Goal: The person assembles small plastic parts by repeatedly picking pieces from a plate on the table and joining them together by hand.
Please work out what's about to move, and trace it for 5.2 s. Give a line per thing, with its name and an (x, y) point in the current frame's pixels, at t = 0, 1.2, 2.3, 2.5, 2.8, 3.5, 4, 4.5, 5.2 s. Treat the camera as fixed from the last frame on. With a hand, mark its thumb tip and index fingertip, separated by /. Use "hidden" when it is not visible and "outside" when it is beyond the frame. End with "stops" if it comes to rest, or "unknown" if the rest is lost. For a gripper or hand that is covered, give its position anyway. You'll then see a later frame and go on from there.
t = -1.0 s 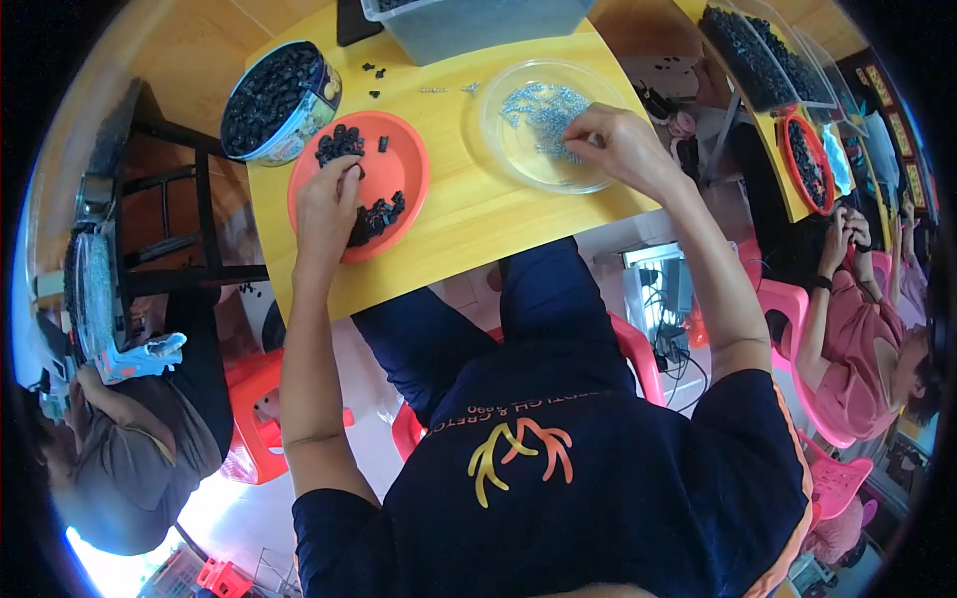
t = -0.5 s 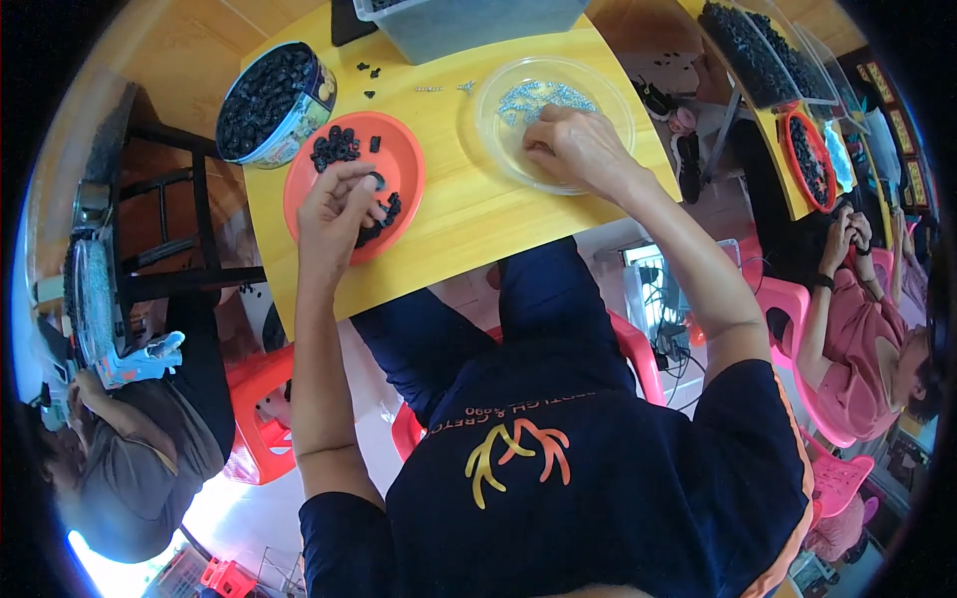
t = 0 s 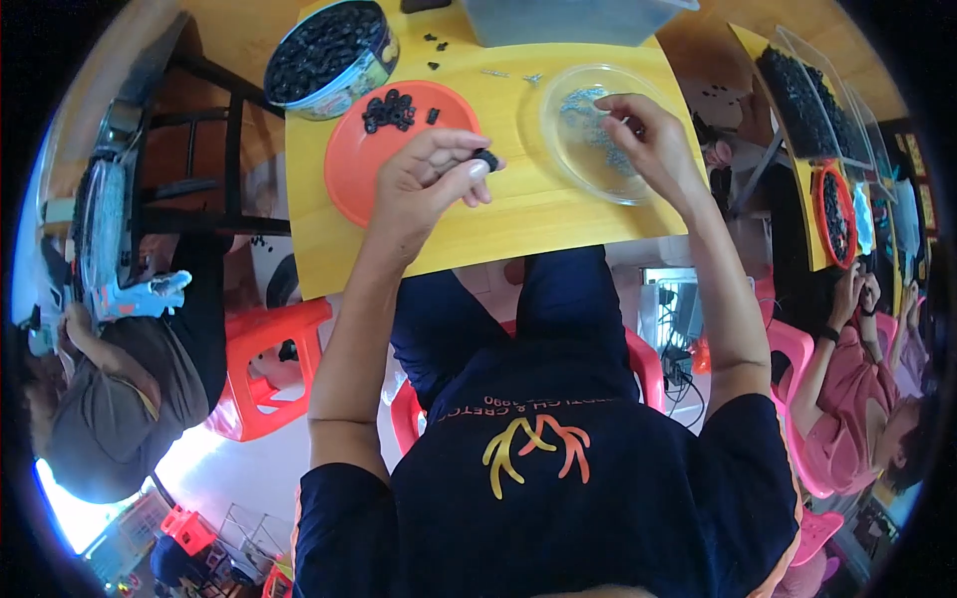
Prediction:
black oval plastic shell: (486, 158) (457, 204) (404, 219) (407, 216) (403, 212) (401, 212) (409, 228) (413, 200) (436, 187)
small black plastic connector: hidden hidden hidden hidden hidden (420, 140) (430, 140) (417, 186) (452, 178)
left hand: (476, 166)/(481, 141) (459, 216)/(458, 204) (403, 232)/(403, 219) (410, 230)/(407, 216) (407, 222)/(402, 210) (404, 225)/(400, 216) (406, 238)/(403, 224) (410, 212)/(411, 198) (440, 197)/(441, 182)
right hand: (606, 124)/(601, 111) (507, 185)/(494, 166) (450, 154)/(447, 144) (449, 161)/(443, 153) (449, 161)/(441, 153) (432, 146)/(415, 136) (437, 134)/(422, 129) (426, 185)/(412, 172) (459, 180)/(455, 171)

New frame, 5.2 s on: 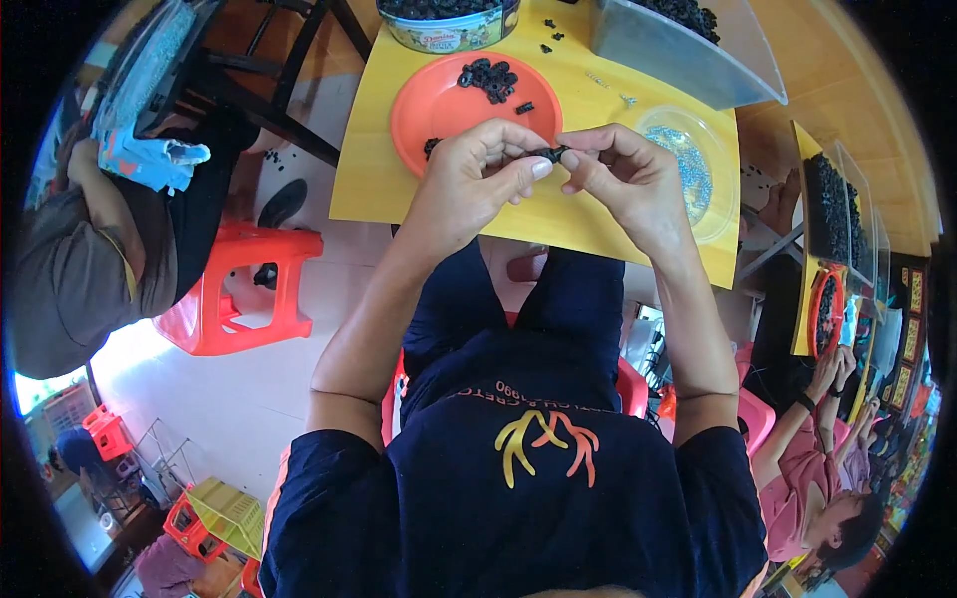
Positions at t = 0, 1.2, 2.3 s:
black oval plastic shell: (541, 154) (571, 165) (606, 182)
small black plastic connector: (559, 152) (580, 167) (624, 183)
left hand: (544, 163)/(545, 152) (567, 172)/(570, 165) (603, 196)/(613, 168)
right hand: (569, 157)/(563, 148) (590, 170)/(593, 165) (640, 180)/(607, 174)

